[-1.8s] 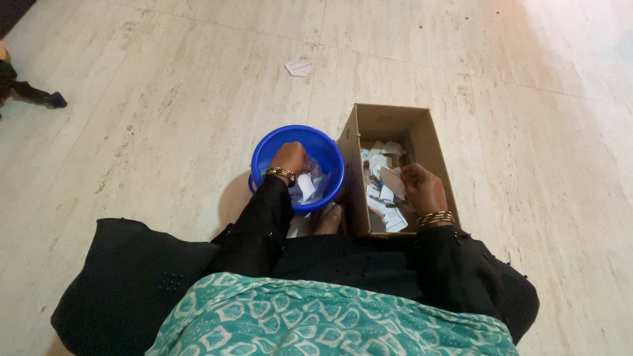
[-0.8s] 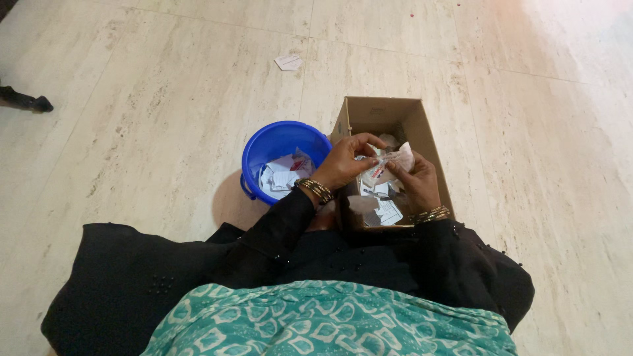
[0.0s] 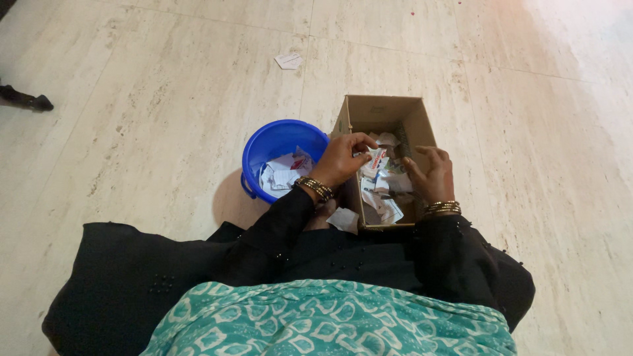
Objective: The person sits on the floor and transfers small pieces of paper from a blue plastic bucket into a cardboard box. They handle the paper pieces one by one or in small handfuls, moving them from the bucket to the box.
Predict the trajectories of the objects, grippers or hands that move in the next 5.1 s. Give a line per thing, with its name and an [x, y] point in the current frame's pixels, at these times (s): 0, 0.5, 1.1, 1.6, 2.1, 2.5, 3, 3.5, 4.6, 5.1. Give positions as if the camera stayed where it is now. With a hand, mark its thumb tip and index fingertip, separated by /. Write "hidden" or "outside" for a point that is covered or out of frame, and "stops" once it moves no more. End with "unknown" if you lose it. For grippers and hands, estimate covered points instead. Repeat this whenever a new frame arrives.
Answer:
blue plastic bucket: [287, 162] [287, 162] [287, 162] [287, 162] [287, 162] [287, 162] [287, 161] [297, 140] [304, 128] [312, 123]
open cardboard box: [390, 162] [390, 162] [390, 162] [390, 162] [390, 162] [390, 162] [391, 161] [395, 157] [395, 140] [400, 135]
squarish white paper scrap: [343, 220] [343, 220] hidden hidden [373, 176] [400, 164] [399, 170] hidden hidden hidden
left hand: [370, 156]/[374, 147] [383, 161]/[387, 147] [343, 210]/[339, 207] [353, 195]/[352, 195] [377, 165]/[365, 165] [353, 152]/[343, 148] [328, 179]/[327, 181] [318, 169]/[318, 171] [331, 162]/[328, 154] [337, 156]/[334, 152]
right hand: [406, 159]/[418, 148] [391, 165]/[390, 163] [402, 162]/[409, 157] [397, 162]/[398, 158] [375, 179]/[371, 171] [405, 157]/[409, 154] [350, 204]/[367, 178] [361, 204]/[369, 178] [368, 179]/[375, 157] [372, 171]/[381, 153]

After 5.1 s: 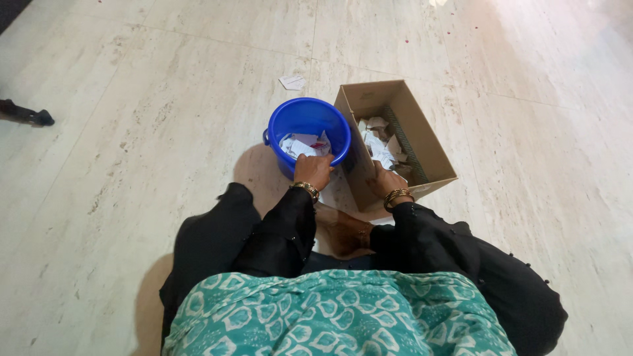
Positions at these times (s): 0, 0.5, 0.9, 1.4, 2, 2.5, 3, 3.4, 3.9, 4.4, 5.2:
blue plastic bucket: [309, 136] [320, 153] [311, 172] [322, 164] stops
open cardboard box: [391, 145] [390, 136] [385, 148] [383, 145] [395, 143] [402, 136] stops
curved white paper scrap: hidden hidden hidden hidden [327, 157] [355, 165] [397, 156] hidden hidden hidden hidden
left hand: [333, 167]/[330, 164] [349, 188]/[346, 181] [314, 144]/[310, 147] [314, 189]/[311, 187] [320, 153]/[319, 153] [352, 155]/[351, 158] [325, 192]/[327, 190] [327, 184]/[325, 188] [355, 170]/[354, 167] [324, 193]/[329, 177] [335, 206]/[343, 202]
right hand: [367, 180]/[374, 164] [372, 177]/[377, 162] [361, 199]/[367, 182] [359, 194]/[362, 181] [364, 184]/[370, 178] [365, 162]/[369, 162] [394, 162]/[401, 155] [383, 166]/[386, 161] [362, 171]/[367, 155] [383, 165]/[391, 154] [375, 171]/[378, 163]

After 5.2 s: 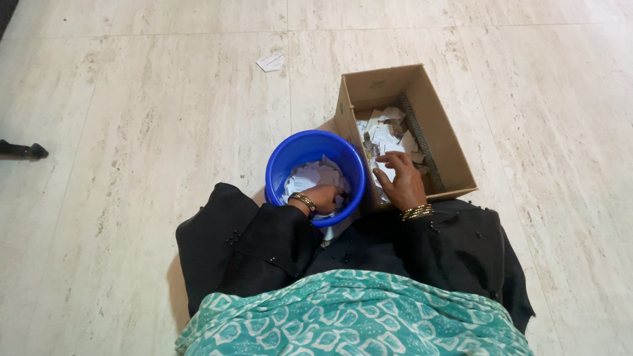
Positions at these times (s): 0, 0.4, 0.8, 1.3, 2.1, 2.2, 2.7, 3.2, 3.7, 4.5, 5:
red and green wrapper scrap: hidden hidden hidden hidden [345, 179] [349, 178] [383, 147] [373, 150] stops
small white paper scrap: hidden hidden hidden hidden hidden hidden hidden hidden hidden [352, 169] [381, 150]
left hand: [336, 204]/[345, 197] [350, 200]/[351, 187] [349, 206]/[351, 200] [355, 191]/[350, 200] [348, 188]/[341, 185] [350, 188]/[345, 184] [330, 185]/[330, 168] [327, 192]/[326, 193] [322, 183]/[322, 185] [356, 166]/[348, 169] [344, 180]/[341, 161]
right hand: [375, 170]/[378, 160] [375, 171]/[376, 162] [376, 171]/[375, 164] [375, 170]/[375, 164] [357, 184]/[358, 163] [357, 182]/[358, 174] [396, 156]/[402, 145] [383, 161]/[388, 152] [382, 162]/[386, 154] [359, 179]/[365, 160] [388, 156]/[396, 149]

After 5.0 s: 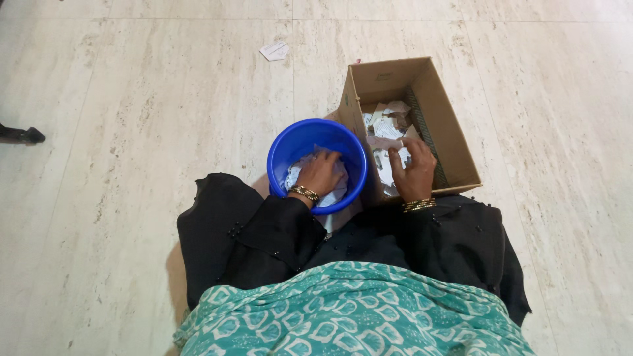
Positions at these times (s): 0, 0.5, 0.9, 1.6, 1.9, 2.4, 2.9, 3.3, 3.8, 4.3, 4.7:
printed white paper scrap: hidden hidden hidden hidden hidden [354, 172] [356, 169] [371, 155] [356, 163] [350, 165] [352, 167]
folded paper scrap: hidden hidden hidden hidden hidden hidden [363, 153] [391, 143] [371, 151] [410, 136] [412, 137]
left hand: [345, 173]/[342, 154] [329, 195]/[339, 189] [330, 196]/[334, 196] [329, 203]/[328, 201] [335, 201]/[334, 201] [343, 156]/[338, 158] [349, 165]/[346, 159] [333, 188]/[334, 174] [341, 139]/[342, 156] [346, 161]/[338, 163] [347, 164]/[343, 163]
right hand: [391, 150]/[399, 143] [383, 160]/[386, 158] [380, 170]/[385, 168] [382, 169]/[381, 164] [382, 165]/[379, 161] [376, 147]/[375, 142] [361, 157]/[361, 151] [387, 145]/[387, 138] [366, 150]/[366, 152] [424, 128]/[419, 124] [410, 131]/[411, 135]

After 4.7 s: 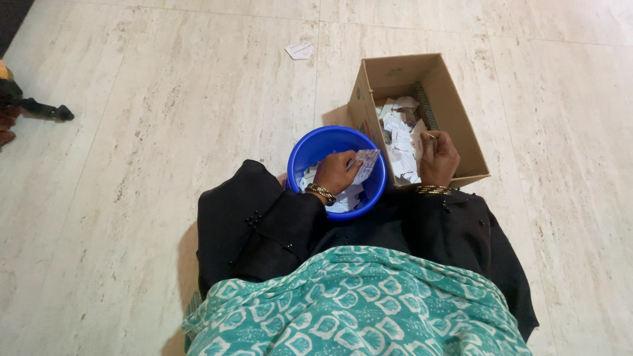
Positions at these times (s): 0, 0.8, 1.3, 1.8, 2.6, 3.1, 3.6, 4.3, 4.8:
printed white paper scrap: [365, 164] [362, 173] [402, 159] hidden hidden hidden hidden hidden hidden
small white paper scrap: hidden hidden hidden hidden hidden [366, 147] [421, 123] hidden hidden
left hand: [361, 161]/[357, 160] [365, 167]/[362, 165] [360, 162]/[358, 161] [350, 138]/[349, 140] [329, 168]/[329, 167] [365, 141]/[362, 139] [356, 141]/[354, 142] [337, 178]/[338, 176] [359, 153]/[351, 152]
right hand: [425, 132]/[425, 136] [371, 165]/[369, 158] [422, 149]/[425, 142] [404, 107]/[408, 99] [402, 138]/[405, 130] [372, 150]/[376, 138] [423, 131]/[430, 121] [433, 130]/[435, 128] [379, 146]/[385, 135]

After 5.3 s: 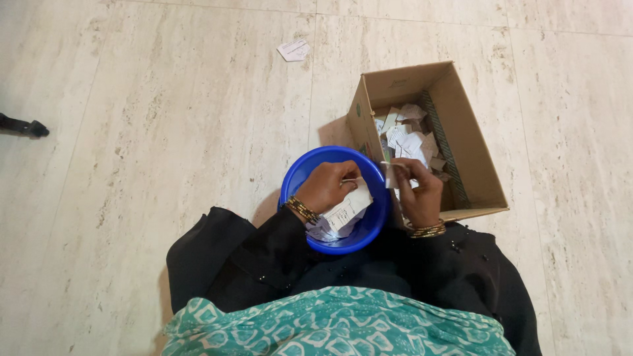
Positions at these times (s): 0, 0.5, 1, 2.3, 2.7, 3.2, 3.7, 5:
cream paper slip with writing: [347, 207] [359, 193] [414, 150] [391, 130] stops
lined white paper scrap: hidden hidden hidden hidden hidden [372, 177] [376, 194] [378, 182]
left hand: [358, 184]/[358, 174] [365, 175]/[357, 170] [367, 175]/[362, 173] [332, 220]/[332, 220] [345, 201]/[343, 202] [365, 182]/[359, 182] [373, 184]/[368, 182] [372, 181]/[368, 179]
right hand: [397, 170]/[395, 163] [387, 178]/[392, 160] [430, 157]/[429, 156] [415, 169]/[422, 160] [410, 170]/[417, 162] [392, 175]/[390, 162] [382, 182]/[380, 173] [392, 172]/[392, 171]

